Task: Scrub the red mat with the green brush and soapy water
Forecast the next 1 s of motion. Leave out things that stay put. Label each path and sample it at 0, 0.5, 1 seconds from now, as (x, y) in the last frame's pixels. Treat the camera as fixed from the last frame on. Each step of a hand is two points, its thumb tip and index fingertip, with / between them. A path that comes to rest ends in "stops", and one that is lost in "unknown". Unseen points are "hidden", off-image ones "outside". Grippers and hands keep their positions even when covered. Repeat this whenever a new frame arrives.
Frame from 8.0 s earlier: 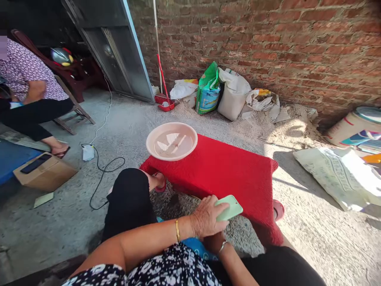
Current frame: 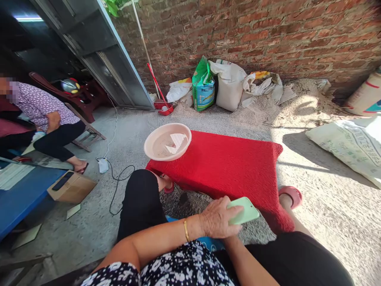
green scrub brush: (242, 211) (189, 166) (223, 182)
left hand: (239, 225)/(240, 205) (194, 173)/(190, 165) (225, 195)/(222, 182)

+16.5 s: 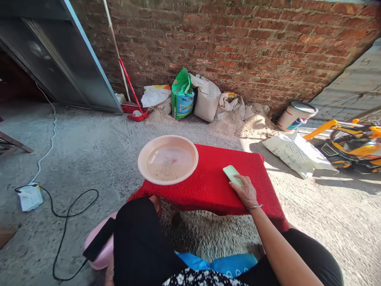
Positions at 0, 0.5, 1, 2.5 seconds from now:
green scrub brush: (233, 176) (199, 191) (217, 183) (203, 173)
right hand: (231, 182)/(233, 177) (199, 201)/(200, 189) (216, 189)/(219, 182) (201, 176)/(205, 174)

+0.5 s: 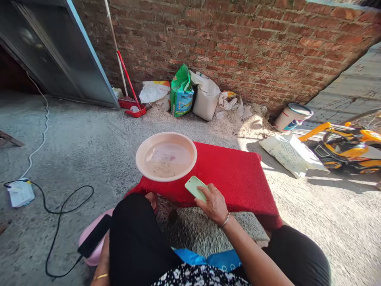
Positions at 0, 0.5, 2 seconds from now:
green scrub brush: (197, 188) (216, 181) (201, 171)
right hand: (197, 198)/(199, 187) (214, 187)/(217, 180) (200, 174)/(203, 172)

